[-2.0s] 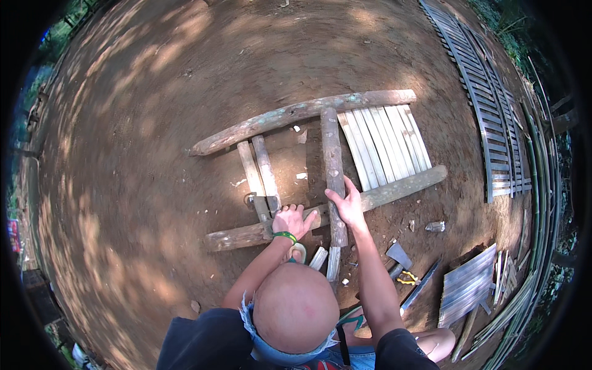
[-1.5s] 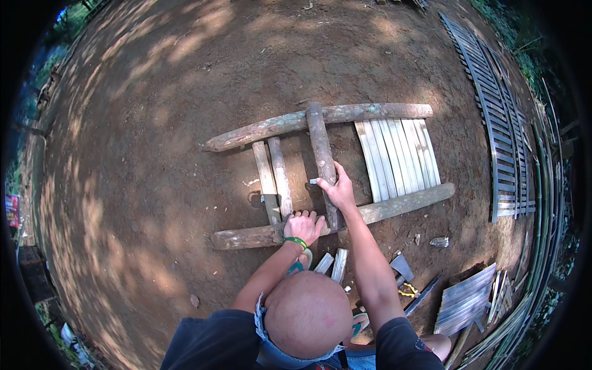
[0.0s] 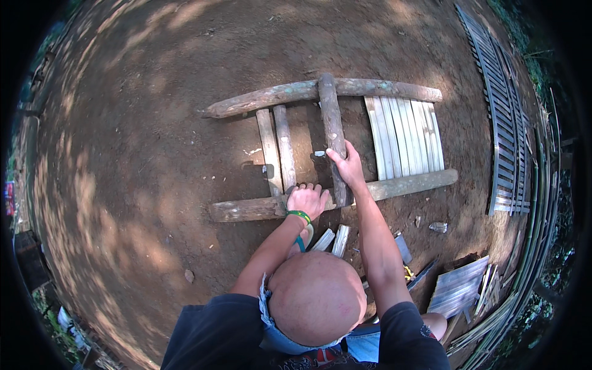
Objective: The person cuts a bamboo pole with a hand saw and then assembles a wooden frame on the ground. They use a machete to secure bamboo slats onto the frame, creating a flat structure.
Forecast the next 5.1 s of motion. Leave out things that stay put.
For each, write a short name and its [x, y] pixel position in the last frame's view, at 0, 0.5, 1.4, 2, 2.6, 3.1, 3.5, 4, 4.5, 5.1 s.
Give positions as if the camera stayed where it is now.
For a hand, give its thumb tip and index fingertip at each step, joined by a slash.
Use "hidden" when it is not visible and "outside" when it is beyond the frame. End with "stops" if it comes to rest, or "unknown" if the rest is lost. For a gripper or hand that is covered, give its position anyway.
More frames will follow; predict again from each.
right hand: [328, 150]/[338, 139] [330, 148]/[336, 139] [328, 149]/[336, 140] [326, 150]/[336, 142] [327, 150]/[337, 144] [325, 147]/[342, 141] [340, 143]/[333, 144] [345, 137]/[335, 147] stops

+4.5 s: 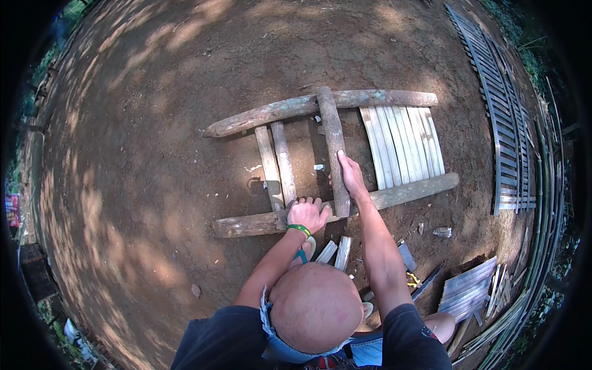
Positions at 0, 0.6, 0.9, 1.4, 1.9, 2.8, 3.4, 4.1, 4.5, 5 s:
short wooden log: [335, 150] [332, 150] [331, 150] [332, 151] [329, 151] [320, 153] [324, 151] [331, 153] stops
metal nail: hidden hidden hidden hidden hidden [369, 258] [367, 248] [364, 222] [350, 210] [346, 206]
left hand: [327, 207]/[317, 206] [327, 207]/[316, 207] [326, 207]/[315, 207] [326, 204]/[317, 204] [335, 161]/[329, 165] [329, 168]/[323, 171] [334, 168]/[322, 158] [341, 176]/[348, 169] [344, 175]/[347, 174] [334, 202]/[346, 193]
right hand: [341, 150]/[332, 162] [338, 151]/[329, 162] [338, 151]/[329, 163] [336, 156]/[331, 160] [339, 168]/[332, 168] [348, 218]/[352, 195] [359, 254]/[364, 256] [369, 224]/[365, 218] [354, 214]/[351, 211] [351, 211]/[351, 208]

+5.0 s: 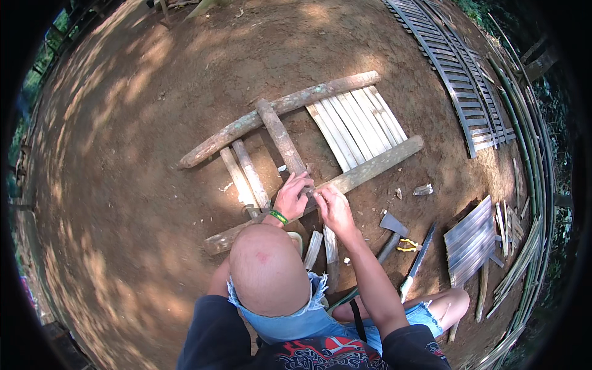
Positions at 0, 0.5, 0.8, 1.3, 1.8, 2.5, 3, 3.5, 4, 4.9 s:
left hand: [303, 194]/[311, 182] [315, 200]/[315, 185] [299, 192]/[289, 166] [305, 172]/[292, 167] [312, 176]/[301, 168] [308, 174]/[298, 167] [307, 173]/[295, 165] [309, 200]/[310, 184] [311, 204]/[310, 182] [307, 196]/[310, 191]
right hand: [318, 195]/[317, 193] [320, 195]/[319, 192] [318, 196]/[317, 195] [317, 195]/[315, 193] [324, 196]/[323, 194] [322, 193]/[322, 192] [319, 193]/[319, 191] [315, 194]/[314, 192] [317, 193]/[316, 190] [324, 203]/[334, 192]

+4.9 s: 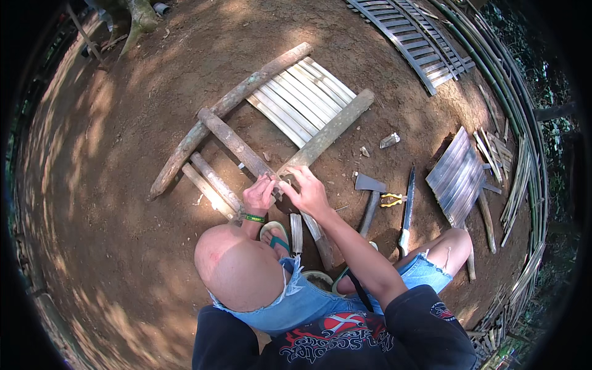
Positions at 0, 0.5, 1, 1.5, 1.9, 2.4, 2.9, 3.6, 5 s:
axe with dark handle: [372, 203] [377, 202] [354, 202] [310, 199] [313, 198] [312, 198] [308, 197] [294, 203] [312, 205]
left hand: [272, 183]/[274, 177] [275, 181]/[277, 176] [277, 184]/[276, 180] [275, 181]/[276, 176] [274, 180]/[276, 175] [274, 181]/[276, 177] [275, 182]/[277, 178] [279, 187]/[279, 181] [254, 152]/[249, 150]
right hand: [287, 184]/[295, 171] [369, 215]/[385, 205] [350, 212]/[354, 212] [309, 207]/[314, 199] [308, 206]/[315, 199] [308, 206]/[315, 200] [306, 206]/[311, 198] [296, 208]/[301, 196] [315, 215]/[323, 218]

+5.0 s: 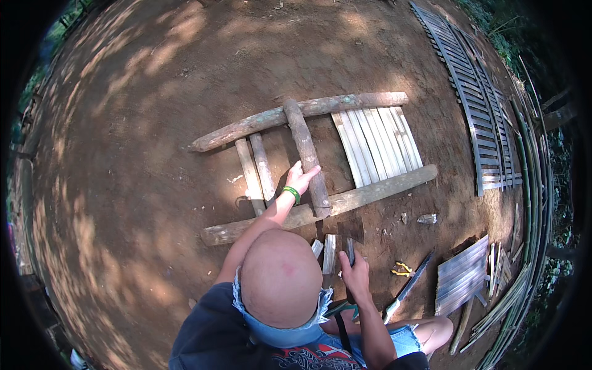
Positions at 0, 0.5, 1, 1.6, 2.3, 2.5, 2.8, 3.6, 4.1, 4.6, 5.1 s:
axe with dark handle: [351, 246] [351, 246] [355, 258] [364, 277] [363, 245] [380, 233] [346, 226] [389, 245] [387, 232] [382, 247] [351, 237]
left hand: [315, 167]/[309, 162] [319, 166]/[311, 162] [323, 171]/[299, 166] [318, 164]/[306, 161] [321, 167]/[301, 160] [320, 168]/[298, 158] [323, 165]/[301, 155] stops
right hand: [341, 253]/[345, 258] [343, 253]/[347, 256] [348, 261]/[352, 259] [351, 286]/[355, 286] [354, 256]/[358, 253] [366, 244]/[370, 233] [343, 235]/[350, 233] [360, 239]/[365, 229] [362, 229]/[367, 224] [355, 235]/[361, 235] [345, 236]/[351, 237]

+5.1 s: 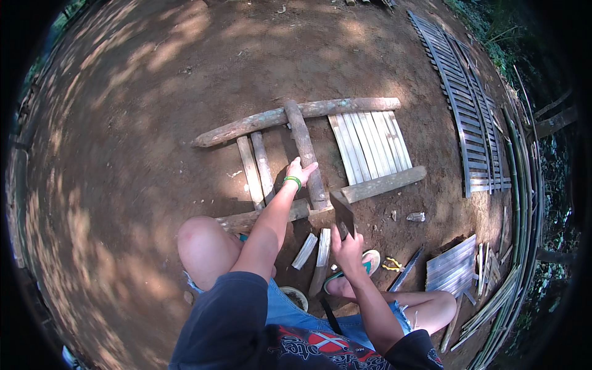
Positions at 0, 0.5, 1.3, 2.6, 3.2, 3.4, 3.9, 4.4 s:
axe with dark handle: [343, 228] [339, 224] [375, 234] [384, 214] [354, 205] [381, 223] [377, 219] [369, 221]
left hand: [317, 165]/[298, 157] [314, 165]/[298, 157] [321, 164]/[301, 156] [321, 166]/[302, 158] [291, 221]/[272, 195] [285, 228]/[271, 207] [286, 227]/[275, 205] [287, 228]/[276, 205]
right hand: [337, 226]/[343, 228] [333, 226]/[340, 227] [346, 219]/[348, 223] [355, 209]/[354, 220] [345, 213]/[348, 220] [358, 222]/[356, 221] [355, 215]/[352, 219] [346, 217]/[346, 220]

